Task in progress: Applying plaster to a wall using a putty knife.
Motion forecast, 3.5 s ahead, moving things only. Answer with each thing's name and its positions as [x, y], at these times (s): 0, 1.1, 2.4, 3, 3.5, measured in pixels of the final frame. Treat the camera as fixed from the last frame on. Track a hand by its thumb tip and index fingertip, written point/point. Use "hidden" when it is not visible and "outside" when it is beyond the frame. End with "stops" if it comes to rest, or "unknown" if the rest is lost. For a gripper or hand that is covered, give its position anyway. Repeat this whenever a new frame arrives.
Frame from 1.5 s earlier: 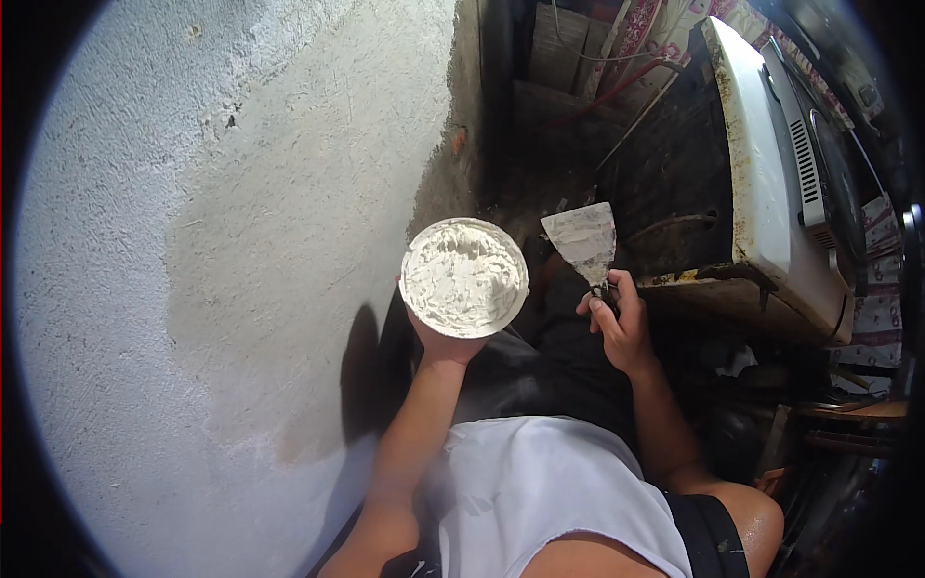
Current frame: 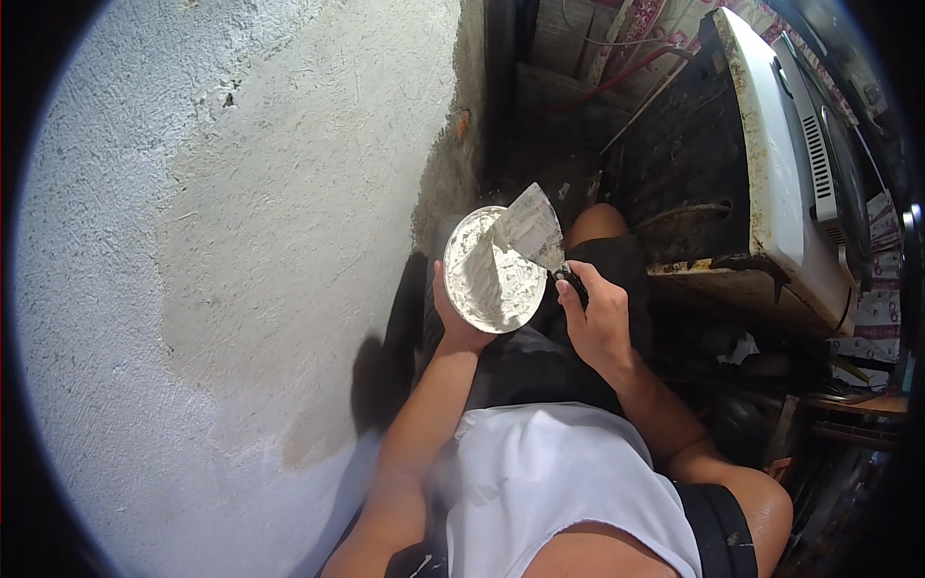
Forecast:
round tub of white plaster: [493, 272] [489, 269] [466, 267] hidden hidden
putty knife with black handle: [536, 236] [527, 250] [492, 73] [457, 57] [458, 27]
left hand: [434, 260]/[486, 235] [435, 255]/[491, 229] [409, 255]/[453, 234] unknown
right hand: [565, 284]/[570, 267] [564, 289]/[540, 290] [515, 97]/[518, 75] [481, 77]/[483, 58] [477, 59]/[485, 41]

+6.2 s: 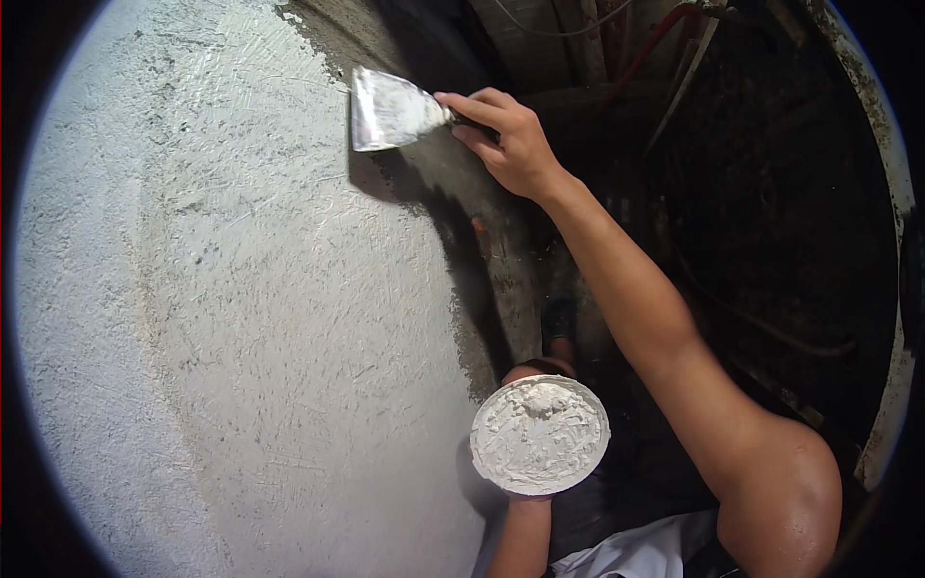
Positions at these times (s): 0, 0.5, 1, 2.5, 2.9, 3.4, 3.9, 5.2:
putty knife with black handle: [405, 111] [430, 131] [454, 98] [424, 178] [477, 115] [432, 150] [448, 135] [439, 162]
right hand: [463, 134]/[442, 98] [474, 154]/[460, 120] [487, 143]/[467, 129] [473, 208]/[452, 176] [508, 154]/[492, 165] [462, 169]/[467, 190] [483, 165]/[493, 160] [492, 186]/[499, 173]

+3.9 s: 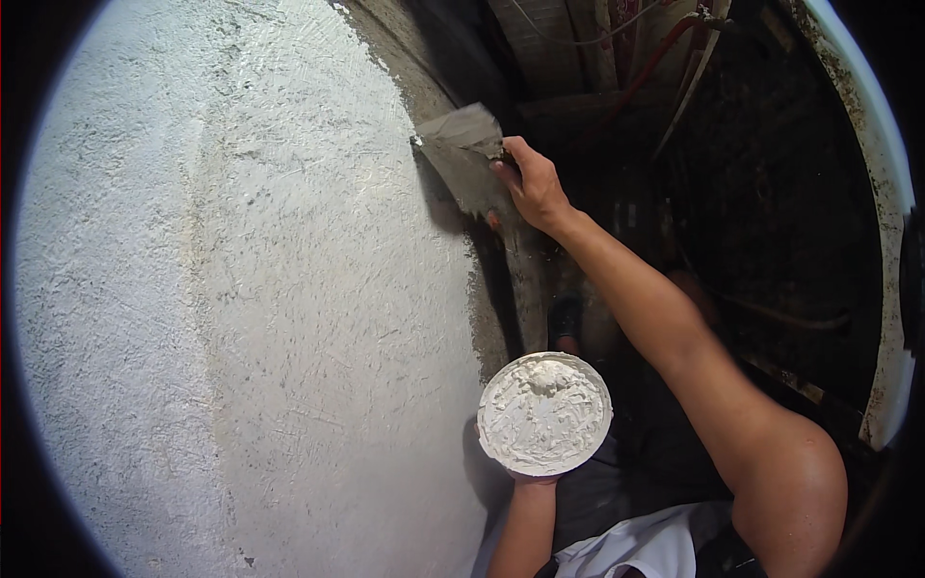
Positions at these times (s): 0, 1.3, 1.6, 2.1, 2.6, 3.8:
round tub of white plaster: [543, 413] [545, 413] [544, 412] [542, 402] [537, 395] [539, 391]
putty knife with black handle: [468, 133] [457, 159] [486, 163] [435, 167] [401, 129] [499, 173]
left hand: [483, 421]/[522, 380] [483, 419]/[525, 376] [483, 418]/[526, 374] [484, 413]/[520, 371] [479, 409]/[518, 364] [488, 398]/[525, 361]
right hand: [498, 161]/[508, 157] [505, 183]/[512, 171] [520, 187]/[527, 177] [490, 182]/[491, 174] [466, 156]/[473, 138] [553, 176]/[549, 166]

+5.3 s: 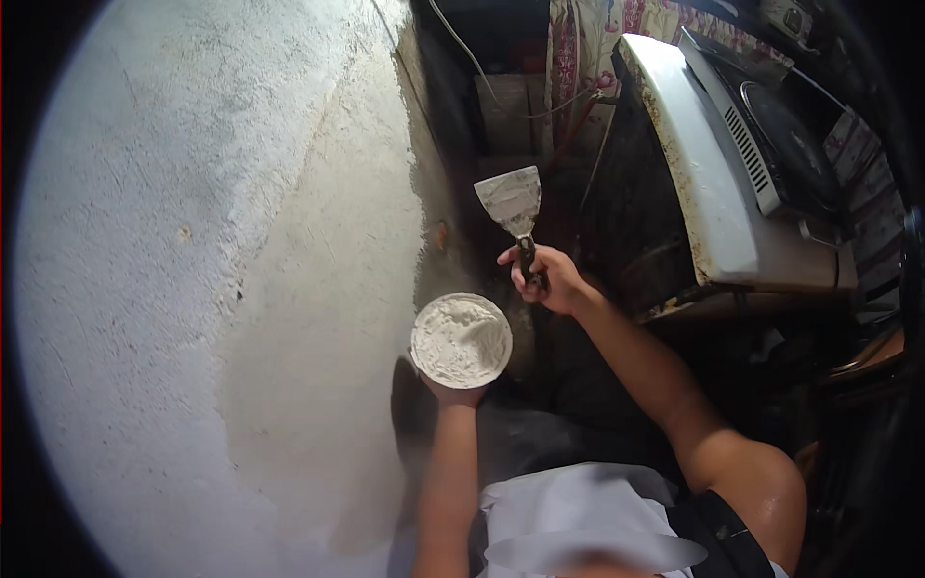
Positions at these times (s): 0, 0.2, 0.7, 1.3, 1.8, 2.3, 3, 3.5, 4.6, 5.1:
round tub of white plaster: [461, 341] [467, 332] [482, 294] [482, 330] stops
putty knife with black handle: [515, 211] [548, 261] [609, 279] [571, 294] [556, 297] [555, 299] [549, 304] [547, 305] [543, 311] [540, 315]
left hand: [415, 343]/[446, 310] [416, 340]/[450, 302] [430, 304]/[468, 257] [423, 342]/[463, 300] [418, 341]/[458, 297] [422, 336]/[462, 295] [425, 335]/[465, 295] [427, 333]/[466, 296] [423, 336]/[462, 298] [419, 338]/[459, 297]
right hand: [532, 262]/[510, 256] [578, 313]/[558, 309] [623, 326]/[608, 327] [593, 333]/[583, 337] [577, 335]/[569, 339] [576, 336]/[566, 338] [571, 336]/[564, 340] [569, 337]/[563, 342] [566, 340]/[565, 342] [563, 345]/[568, 343]

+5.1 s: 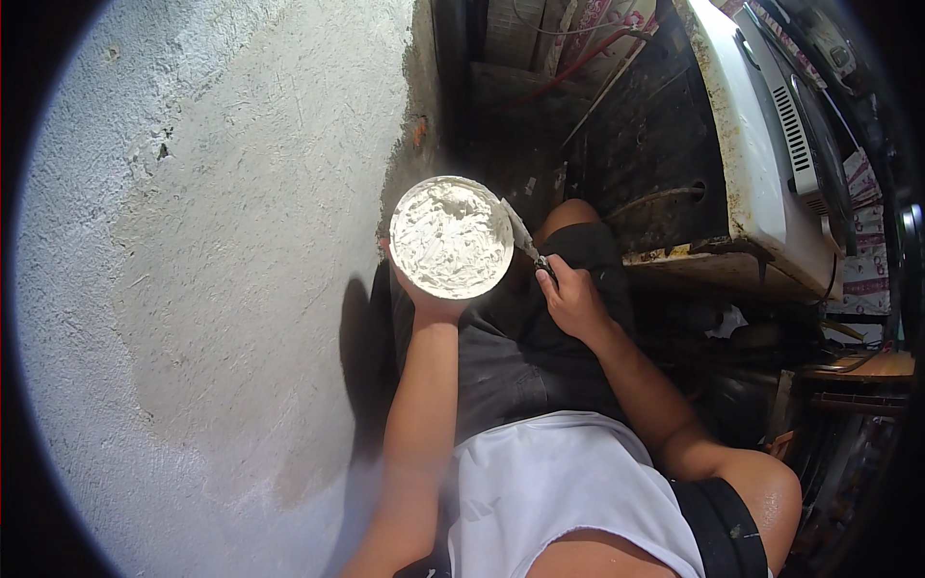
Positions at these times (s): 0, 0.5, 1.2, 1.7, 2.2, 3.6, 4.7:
round tub of white plaster: [451, 237] [446, 238] [444, 235] [445, 235] [446, 236] [438, 259] hidden
putty knife with black handle: [522, 234] [535, 219] [553, 215] [552, 211] [548, 212] [520, 221] [412, 105]
right hand: [543, 271]/[548, 270] [555, 262]/[555, 257] [582, 257]/[590, 228] [582, 255]/[589, 227] [579, 256]/[587, 228] [552, 236]/[556, 216] [439, 120]/[444, 116]

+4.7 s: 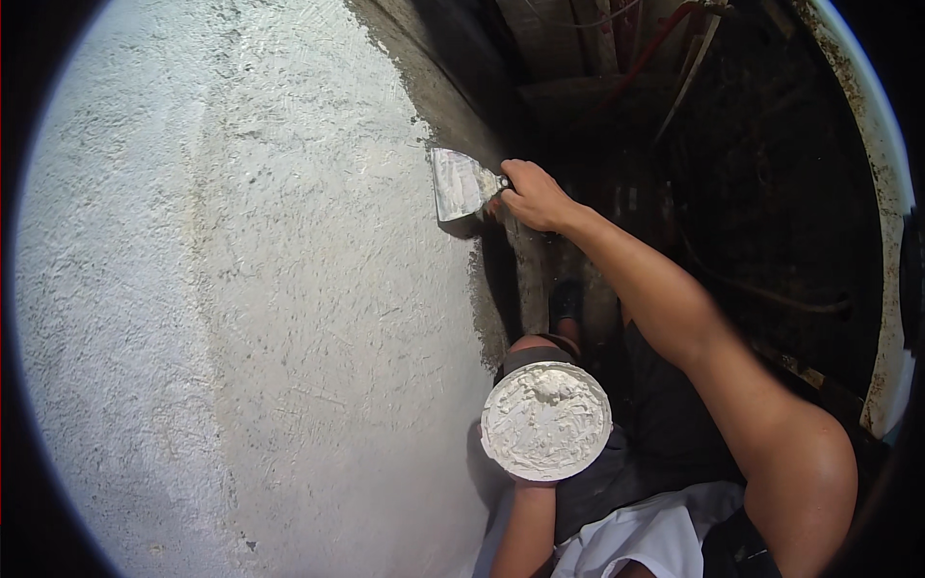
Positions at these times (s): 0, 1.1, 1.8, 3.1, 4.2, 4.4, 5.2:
round tub of white plaster: hidden hidden hidden hidden hidden [545, 421] [540, 396]
putty knife with black handle: [468, 184] [482, 182] [452, 166] [427, 174] [441, 206] [493, 189] [559, 272]
right hand: [507, 192]/[511, 181] [514, 193]/[523, 185] [501, 187]/[509, 177] [490, 186]/[491, 170] [492, 207]/[491, 189] [532, 200]/[532, 185] [622, 327]/[601, 321]

